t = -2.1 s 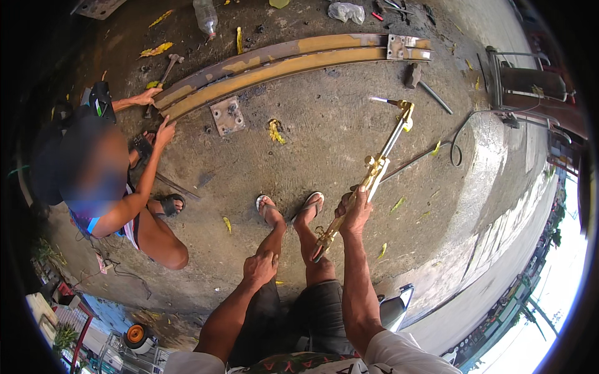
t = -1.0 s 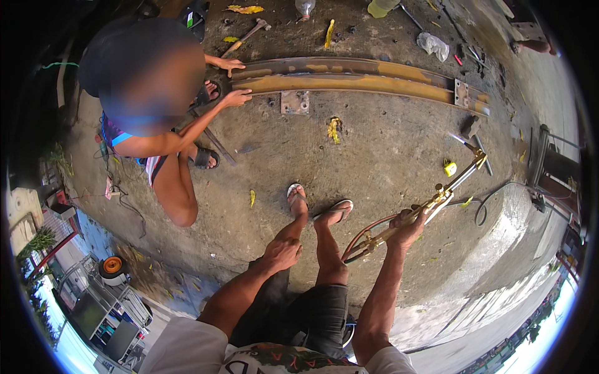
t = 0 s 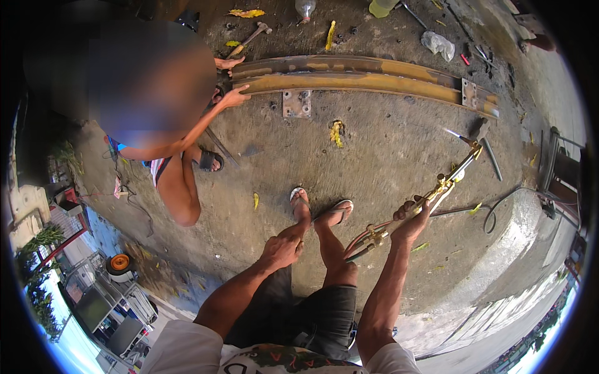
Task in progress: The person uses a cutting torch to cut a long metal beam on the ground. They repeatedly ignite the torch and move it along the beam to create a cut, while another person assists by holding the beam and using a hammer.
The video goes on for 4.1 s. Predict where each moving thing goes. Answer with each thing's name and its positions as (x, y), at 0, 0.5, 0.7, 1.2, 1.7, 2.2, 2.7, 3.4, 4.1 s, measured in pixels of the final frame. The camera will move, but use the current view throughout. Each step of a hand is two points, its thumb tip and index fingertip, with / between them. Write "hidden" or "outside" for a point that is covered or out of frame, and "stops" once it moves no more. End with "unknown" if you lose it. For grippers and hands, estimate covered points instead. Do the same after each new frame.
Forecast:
brass cutting torch: (437, 194) (441, 173) (424, 162) (428, 148) (410, 145) (387, 136) (320, 110) (283, 113) (286, 111)
small dark lighter: hidden hidden hidden (350, 151) (380, 139) (363, 130) (325, 123) (276, 118) (279, 118)
left hand: (302, 244)/(294, 243) (301, 226)/(291, 228) (327, 198)/(315, 202) (357, 147)/(347, 153) (378, 142)/(378, 142) (366, 138)/(366, 138) (314, 113)/(322, 114) (283, 117)/(286, 116) (287, 117)/(289, 117)
right hand: (428, 201)/(416, 196) (430, 184)/(427, 169) (416, 172)/(415, 161) (412, 155)/(418, 151) (396, 154)/(403, 150) (377, 146)/(382, 148) (314, 126)/(330, 118) (278, 126)/(298, 123) (283, 124)/(302, 125)

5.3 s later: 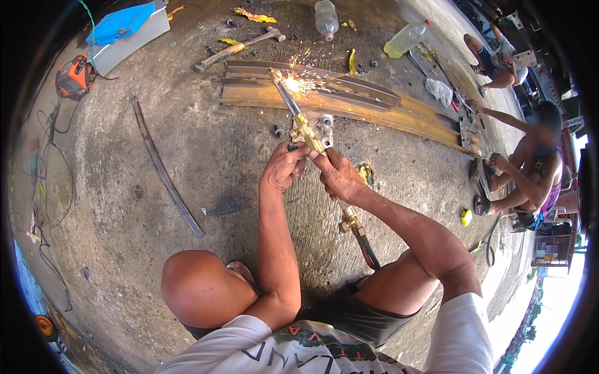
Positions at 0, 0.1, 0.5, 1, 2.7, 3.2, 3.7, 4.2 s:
brass cutting torch: (310, 136) (310, 135) (309, 134) (310, 134) (311, 139) (317, 145) (325, 142) (328, 138)
small dark lighter: (292, 147) (292, 146) (292, 146) (292, 146) (295, 150) (306, 153) (317, 154) (322, 151)
left hand: (310, 145)/(310, 150) (310, 145)/(310, 149) (310, 145)/(310, 149) (311, 144)/(311, 150) (313, 148)/(313, 151) (323, 154)/(322, 155) (333, 152)/(333, 154) (338, 152)/(336, 153)
right hand: (312, 151)/(324, 168) (312, 151)/(324, 168) (311, 151)/(325, 168) (313, 150)/(325, 168) (315, 152)/(326, 169) (326, 165)/(342, 158) (334, 162)/(351, 155) (337, 159)/(354, 148)

